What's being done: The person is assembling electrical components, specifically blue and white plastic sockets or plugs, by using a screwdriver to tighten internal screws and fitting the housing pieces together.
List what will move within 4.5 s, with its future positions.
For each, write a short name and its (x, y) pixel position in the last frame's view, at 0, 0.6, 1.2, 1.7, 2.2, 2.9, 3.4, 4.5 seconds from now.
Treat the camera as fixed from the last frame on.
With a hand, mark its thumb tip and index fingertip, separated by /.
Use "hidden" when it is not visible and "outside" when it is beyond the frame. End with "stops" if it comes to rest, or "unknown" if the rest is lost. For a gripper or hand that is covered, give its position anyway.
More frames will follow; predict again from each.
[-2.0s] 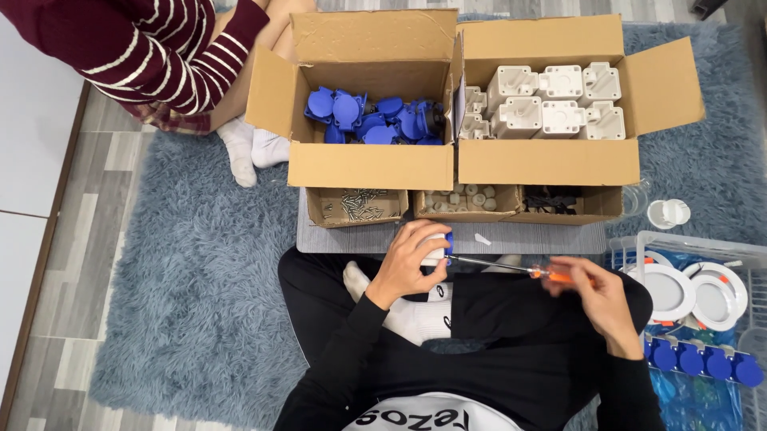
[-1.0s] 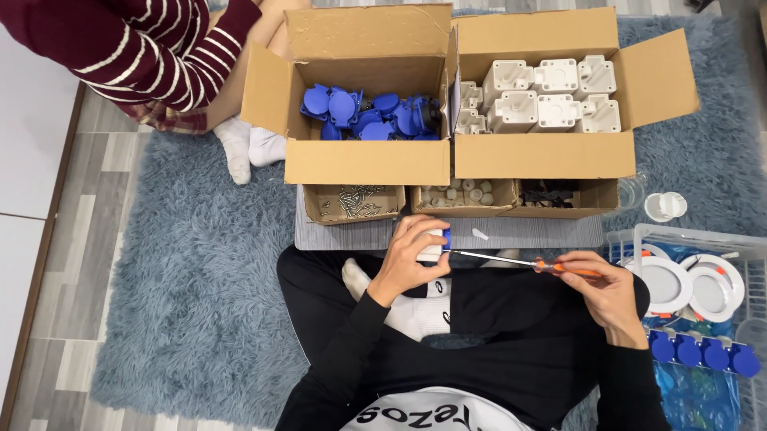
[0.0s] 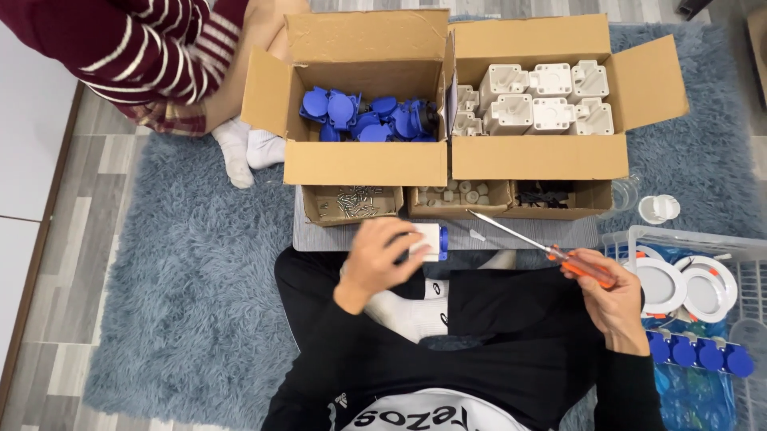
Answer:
orange-handled screwdriver: (542, 248) (536, 259) (533, 268) (530, 267) (525, 264) (519, 268) (514, 270) (534, 267)
left hand: (425, 245)/(420, 237) (448, 259)/(447, 229) (449, 257)/(450, 244) (448, 257)/(451, 246) (448, 258)/(452, 249) (442, 260)/(450, 249) (439, 260)/(449, 251) (447, 246)/(452, 247)
right hand: (580, 282)/(582, 254) (592, 265)/(590, 256) (590, 268)/(588, 261) (590, 265)/(584, 259) (581, 256)/(564, 259) (559, 263)/(554, 257) (556, 265)/(547, 258) (582, 278)/(574, 265)

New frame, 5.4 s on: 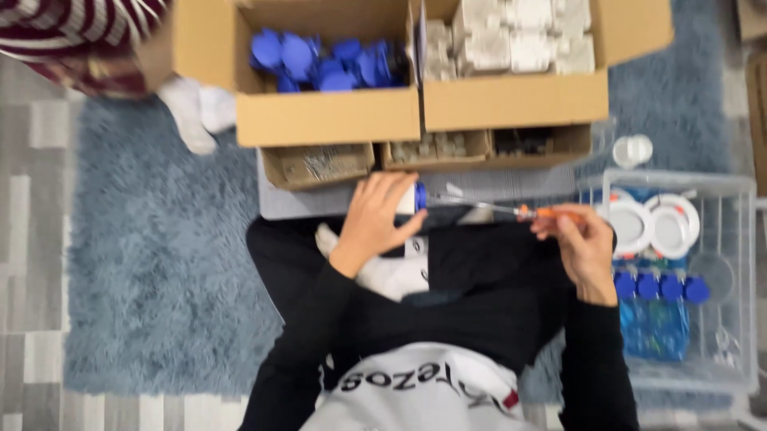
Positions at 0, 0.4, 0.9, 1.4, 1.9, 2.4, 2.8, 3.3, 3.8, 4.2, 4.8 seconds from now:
orange-handled screwdriver: (508, 211) (508, 213) (502, 214) (498, 216) (492, 216) (491, 214) (492, 215) (494, 218) (502, 216) (509, 219) (446, 231)
left hand: (425, 212)/(417, 173) (420, 208)/(421, 188) (421, 208)/(420, 196) (420, 211)/(422, 202) (417, 214)/(422, 206) (415, 216)/(420, 208) (414, 215)/(420, 207) (415, 214)/(420, 208) (419, 208)/(423, 202) (405, 201)/(409, 203) (405, 203)/(410, 183)
right hand: (566, 218)/(558, 207) (568, 214)/(559, 208) (562, 213)/(553, 208) (548, 208)/(536, 206) (540, 202)/(520, 206) (527, 212)/(519, 202) (526, 220)/(530, 207) (527, 222)/(522, 212) (538, 228)/(540, 214) (542, 230)/(547, 216) (458, 245)/(454, 232)

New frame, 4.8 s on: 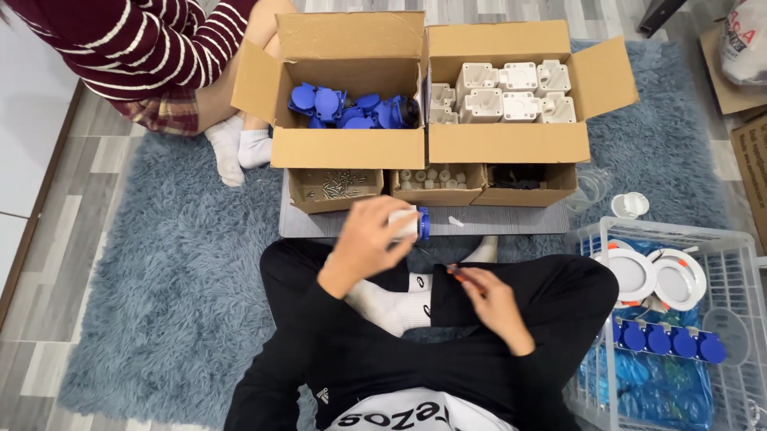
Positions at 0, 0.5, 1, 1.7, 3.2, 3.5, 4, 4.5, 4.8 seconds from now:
orange-handled screwdriver: (453, 272) (430, 284) (428, 283) (428, 275) (457, 281) (477, 291) stops
blue socket cover with black terminal block: (424, 223) (419, 228) (409, 224) (439, 291) (370, 253) (389, 267) stops
left hand: (414, 233)/(419, 214) (412, 248)/(429, 226) (416, 242)/(424, 218) (445, 309)/(441, 295) (380, 265)/(371, 241) (402, 271)/(401, 253) (408, 276)/(407, 266) (406, 270)/(403, 261) (407, 270)/(402, 259)
right hand: (464, 285)/(460, 272) (430, 310)/(430, 295) (435, 301)/(434, 289) (460, 269)/(450, 271) (483, 296)/(471, 277) (500, 303)/(497, 291) (499, 312)/(500, 291) (494, 313)/(493, 293) (493, 312)/(493, 292)

